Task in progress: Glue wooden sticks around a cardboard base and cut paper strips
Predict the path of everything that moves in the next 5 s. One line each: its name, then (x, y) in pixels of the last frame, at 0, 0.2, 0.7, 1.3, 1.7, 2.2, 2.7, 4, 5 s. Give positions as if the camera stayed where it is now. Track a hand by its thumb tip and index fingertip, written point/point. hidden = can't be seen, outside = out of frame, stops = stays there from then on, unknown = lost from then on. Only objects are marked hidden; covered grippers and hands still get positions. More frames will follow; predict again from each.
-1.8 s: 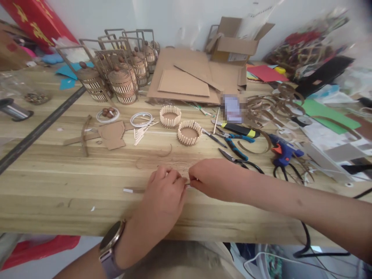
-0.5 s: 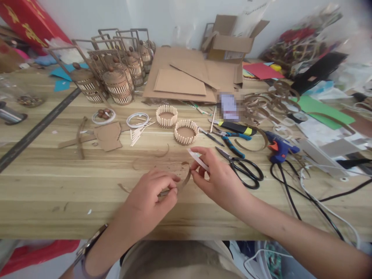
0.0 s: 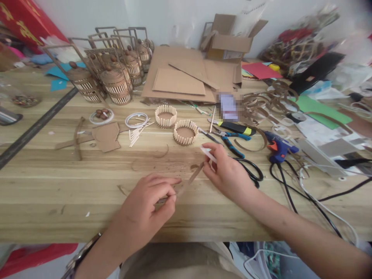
brown paper strip: (171, 197) (166, 200) (170, 193) (154, 201) (164, 188) (166, 186) (165, 186) (184, 170) hidden
roll of white double-sided tape: (209, 155) (228, 139) (206, 169) (217, 167) (219, 169) (218, 163) hidden (211, 155) (222, 114)
left hand: (171, 196)/(172, 208) (171, 198)/(172, 210) (168, 189)/(168, 203) (181, 207)/(188, 198) (179, 212)/(188, 197) (187, 204)/(190, 192) (187, 204)/(191, 192) (169, 175)/(176, 177) unknown
right hand: (208, 162)/(202, 147) (227, 147)/(225, 136) (204, 179)/(194, 163) (215, 180)/(201, 168) (220, 182)/(205, 172) (232, 174)/(217, 169) (209, 183)/(200, 187) (213, 163)/(200, 153) (217, 124)/(211, 115)

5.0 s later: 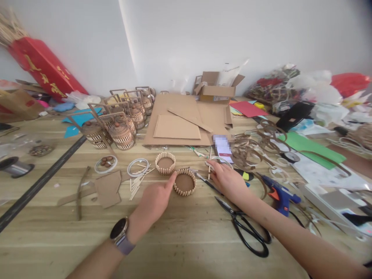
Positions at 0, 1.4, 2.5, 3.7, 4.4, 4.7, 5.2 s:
roll of white double-sided tape: (217, 162) (201, 183) (198, 188) (202, 185) (200, 187) (201, 187) (206, 183)
right hand: (213, 172)/(207, 162) (204, 194)/(195, 181) (202, 200)/(190, 185) (203, 199)/(193, 182) (201, 198)/(191, 185) (200, 197)/(194, 182) (206, 193)/(200, 179)

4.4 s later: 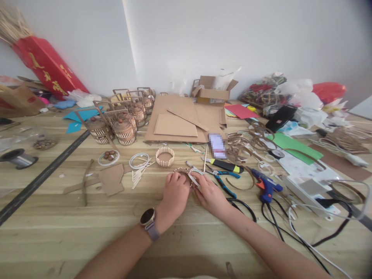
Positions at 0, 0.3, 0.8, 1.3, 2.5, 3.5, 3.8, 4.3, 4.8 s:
brown paper strip: (186, 174) (186, 173) (190, 169) (186, 170) (182, 250) (150, 233) (144, 244) (148, 235) (149, 237)
roll of white double-sided tape: (196, 177) (197, 176) (202, 173) (209, 165) (200, 212) (206, 204) (214, 213) hidden hidden
left hand: (189, 186)/(188, 187) (190, 187)/(188, 187) (195, 192)/(189, 189) (182, 171)/(180, 159) (177, 248)/(175, 223) (178, 231)/(178, 239) (177, 233)/(180, 242) (184, 237)/(184, 244) (182, 235)/(184, 247)
right hand: (197, 186)/(188, 175) (196, 186)/(191, 173) (202, 182)/(197, 170) (209, 179)/(207, 163) (203, 232)/(188, 216) (201, 220)/(193, 206) (217, 218)/(207, 210) (201, 236)/(193, 238) (196, 232)/(194, 231)

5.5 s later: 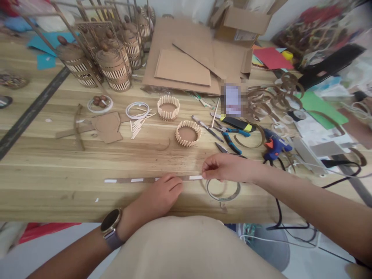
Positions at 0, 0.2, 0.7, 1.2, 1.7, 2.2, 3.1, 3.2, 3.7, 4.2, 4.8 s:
brown paper strip: (156, 179) (155, 179) (153, 180) (154, 180) (153, 179) (153, 179) (153, 179) (149, 180) (145, 177) (147, 175) (130, 157)
roll of white double-sided tape: (223, 186) (216, 187) (215, 189) (214, 190) (215, 190) (221, 188) (221, 187) (218, 182) hidden hidden (211, 163)
left hand: (179, 189)/(182, 192) (179, 190)/(181, 193) (178, 190)/(180, 193) (178, 189)/(179, 193) (179, 190)/(180, 193) (181, 189)/(181, 192) (180, 189)/(180, 193) (181, 186)/(182, 190) (192, 172)/(193, 176) (187, 165)/(190, 169) (167, 144)/(169, 147)
right hand: (203, 178)/(206, 181) (196, 178)/(200, 183) (195, 177)/(198, 182) (194, 176)/(197, 183) (197, 174)/(200, 183) (202, 177)/(204, 180) (202, 175)/(206, 180) (203, 173)/(205, 178) (201, 171)/(202, 176) (200, 165)/(199, 169) (215, 163)/(211, 157)

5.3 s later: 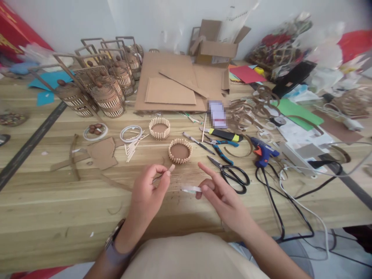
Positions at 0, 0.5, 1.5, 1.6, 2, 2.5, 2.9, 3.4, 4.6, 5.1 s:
brown paper strip: (129, 188) (136, 192) (152, 174) (152, 173) (158, 170) (172, 162) (174, 166) (176, 170) (169, 175) (166, 176)
roll of white double-sided tape: (194, 189) (193, 180) stops
black scissors: (230, 173) (230, 173) (226, 169) (226, 171) (227, 178) (222, 200) (216, 194) (217, 193) (229, 199) (222, 201)
left hand: (165, 172)/(167, 176) (180, 183)/(183, 174) (165, 173)/(160, 166) (165, 172)/(160, 166) (171, 169)/(165, 163) (182, 160)/(168, 151) (187, 164)/(171, 154) (190, 167)/(176, 158) (180, 174)/(166, 156) (180, 177)/(168, 157)
right hand: (202, 186)/(198, 164) (188, 194)/(187, 178) (224, 181)/(220, 174) (233, 181)/(227, 174) (231, 184)/(226, 171) (236, 207)/(205, 191) (225, 192)/(199, 186) (224, 190)/(199, 183) (212, 205)/(209, 186) (206, 220)/(205, 200)

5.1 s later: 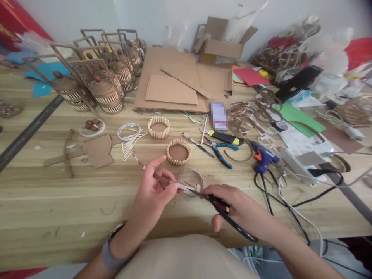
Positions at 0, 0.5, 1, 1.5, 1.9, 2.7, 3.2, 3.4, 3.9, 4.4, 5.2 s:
black scissors: (220, 207) (223, 208) (226, 211) (227, 210) (227, 211) (226, 211) (227, 213) (227, 213) (226, 213) (227, 213) (222, 218)
left hand: (177, 181)/(166, 158) (178, 183)/(168, 160) (179, 184)/(170, 162) (180, 184)/(170, 162) (183, 185)/(173, 163) (184, 184)/(174, 164) (184, 184)/(175, 165) (185, 184)/(175, 165) (185, 184)/(174, 165) (183, 181)/(171, 163) (186, 189)/(179, 200)
right hand: (202, 227)/(202, 204) (208, 226)/(204, 205) (210, 218)/(203, 209) (213, 226)/(206, 210) (214, 226)/(207, 213) (214, 230)/(208, 214) (216, 232)/(207, 216) (217, 230)/(208, 217) (215, 228)/(208, 219) (212, 226)/(207, 218) (209, 228)/(202, 220)

